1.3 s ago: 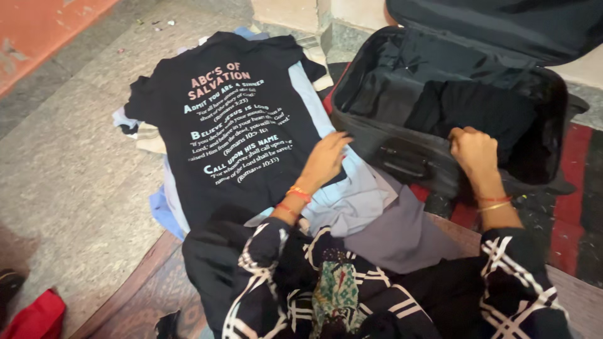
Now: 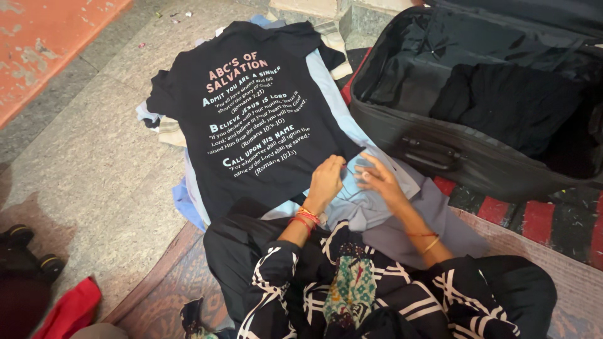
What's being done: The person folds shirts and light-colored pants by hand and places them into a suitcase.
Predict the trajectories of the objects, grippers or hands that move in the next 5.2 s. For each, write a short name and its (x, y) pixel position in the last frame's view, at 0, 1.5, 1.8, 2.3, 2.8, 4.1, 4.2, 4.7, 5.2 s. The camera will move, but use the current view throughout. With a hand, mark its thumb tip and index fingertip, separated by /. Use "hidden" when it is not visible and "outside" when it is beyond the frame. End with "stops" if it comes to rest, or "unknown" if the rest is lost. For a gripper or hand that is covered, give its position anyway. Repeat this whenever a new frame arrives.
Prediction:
black printed T-shirt: (253, 121) (291, 124) (294, 126) (284, 128) (290, 139) (326, 170) (327, 168) (331, 168) (352, 144)
left hand: (338, 170)/(343, 165) (354, 176)/(359, 159) (362, 192)/(378, 175) (349, 187)/(356, 143) (372, 193)/(387, 179) (333, 101)/(329, 82) (336, 103)/(328, 87) (309, 76)/(303, 70) (267, 7)/outside
right hand: (365, 176)/(363, 156) (444, 143)/(441, 112) (450, 138)/(444, 119) (399, 174)/(394, 167) (397, 163)/(393, 151) (429, 189)/(413, 183) (430, 188)/(414, 182) (429, 183)/(417, 175) (507, 166)/(498, 149)

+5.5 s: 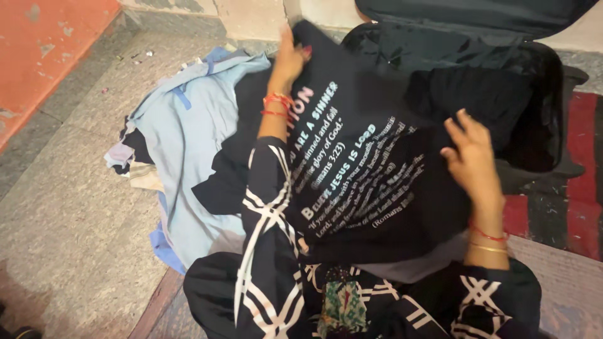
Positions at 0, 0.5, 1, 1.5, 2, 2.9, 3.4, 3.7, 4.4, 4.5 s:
black printed T-shirt: (349, 165) (338, 171) (339, 170) (338, 165) (357, 185) (350, 184) (336, 198) (324, 190) (327, 207) (326, 207)
left hand: (304, 51)/(287, 25) (281, 129)/(271, 115) (243, 164)/(219, 161) (218, 155)/(215, 157) (267, 170)/(261, 168) (272, 116)/(270, 113) (217, 116)/(213, 114) (200, 134)/(197, 135) (230, 152)/(229, 161) (236, 155)/(235, 159)
right hand: (444, 151)/(449, 120) (421, 159)/(422, 135) (350, 244)/(338, 217) (377, 200)/(377, 194) (458, 201)/(448, 194) (439, 147)/(444, 143) (456, 203)/(455, 185) (469, 161)/(474, 148) (420, 221)/(440, 214) (421, 222)/(437, 213)

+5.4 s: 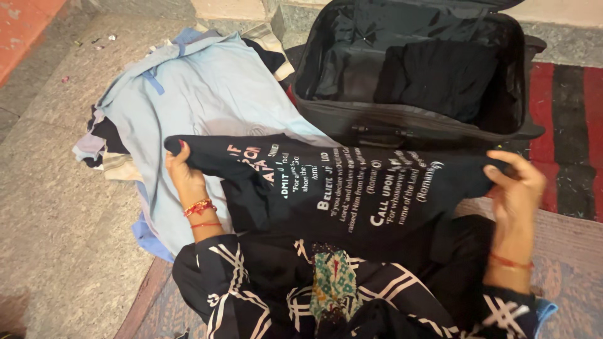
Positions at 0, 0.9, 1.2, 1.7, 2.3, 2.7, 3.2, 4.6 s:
black printed T-shirt: (330, 186) (350, 27) (353, 87) (336, 138) (296, 178) (305, 173) stops
left hand: (186, 141)/(178, 137) (133, 10)/(130, 5) (174, 104)/(174, 105) (184, 149)/(182, 139) (174, 172)/(172, 166) (247, 118)/(249, 110) (283, 132)/(276, 117) (226, 136)/(212, 122)
right hand: (482, 168)/(491, 152) (525, 139)/(532, 131) (514, 164)/(515, 156) (486, 197)/(479, 191) (416, 254)/(416, 251) (392, 183)/(401, 166) (378, 178)/(381, 166) (368, 190)/(364, 174)

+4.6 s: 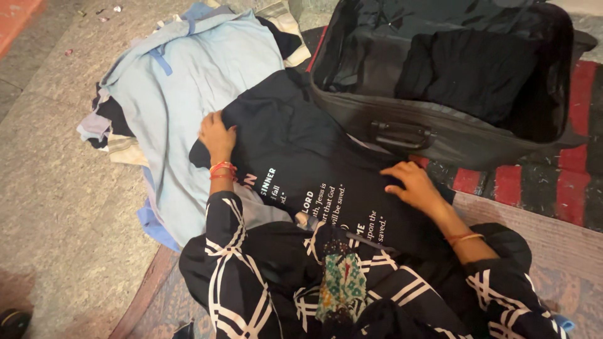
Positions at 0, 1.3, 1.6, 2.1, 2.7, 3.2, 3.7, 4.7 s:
black printed T-shirt: (316, 168) (311, 165) (307, 164) (307, 175) (322, 171) (325, 179) (323, 186) (336, 169)
left hand: (235, 126)/(220, 111) (190, 127)/(186, 124) (167, 137)/(155, 134) (148, 144)/(144, 147) (246, 88)/(235, 75) (284, 88)/(277, 83) (220, 100)/(220, 94) (251, 69)/(251, 67)
right hand: (386, 190)/(382, 173) (374, 185)/(378, 181) (364, 237)/(362, 228) (376, 246)/(364, 221) (418, 172)/(422, 160) (411, 171)/(411, 164) (437, 177)/(422, 164) (470, 167)/(473, 159)

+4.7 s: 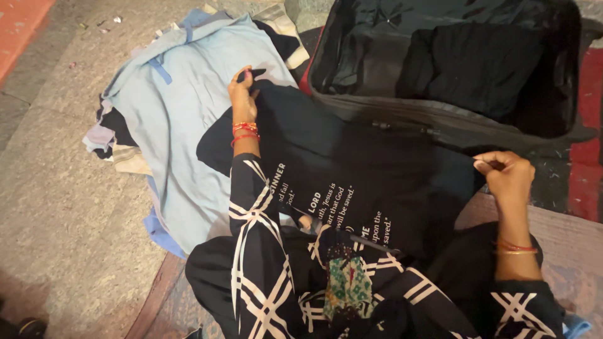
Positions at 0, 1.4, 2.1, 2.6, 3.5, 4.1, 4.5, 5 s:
black printed T-shirt: (339, 169) (328, 179) (329, 177) (312, 175) (297, 134) (301, 146) (306, 150) (306, 148)
left hand: (248, 70)/(248, 68) (248, 121)/(231, 106) (252, 127)/(244, 115) (181, 102)/(168, 94) (336, 173)/(335, 150) (374, 228)/(375, 223) (389, 231)/(388, 228) (395, 228)/(392, 205)
right hand: (479, 163)/(481, 154) (422, 187)/(420, 170) (430, 196)/(429, 183) (437, 209)/(428, 185) (393, 173)/(399, 159) (424, 169)/(423, 157) (419, 178)/(426, 173) (392, 202)/(388, 186)

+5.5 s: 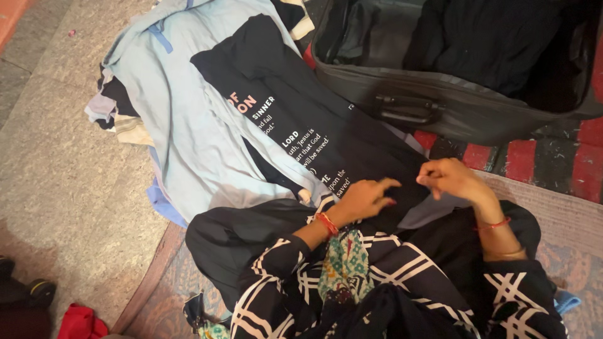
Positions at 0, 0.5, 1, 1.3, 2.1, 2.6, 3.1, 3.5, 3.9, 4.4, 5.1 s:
black printed T-shirt: (306, 121) (306, 120) (308, 124) (307, 124) (311, 124) (312, 123) (310, 128) (309, 124) (309, 124) (311, 131) (317, 129)
left hand: (393, 202)/(397, 184) (362, 140)/(364, 133) (319, 106)/(304, 97) (330, 119)/(315, 113) (325, 103)/(326, 108) (286, 68)/(267, 67) (260, 86)/(245, 72) (264, 87)/(246, 67) (343, 133)/(310, 94) (384, 201)/(391, 158) (253, 72)/(241, 63)
right hand: (417, 178)/(422, 183) (392, 174)/(397, 157) (390, 173)/(396, 160) (390, 160)/(397, 157) (412, 143)/(410, 134) (404, 152)/(407, 142) (414, 194)/(399, 185) (404, 182)/(406, 178) (395, 175)/(401, 157) (408, 177)/(408, 165) (347, 172)/(337, 149)

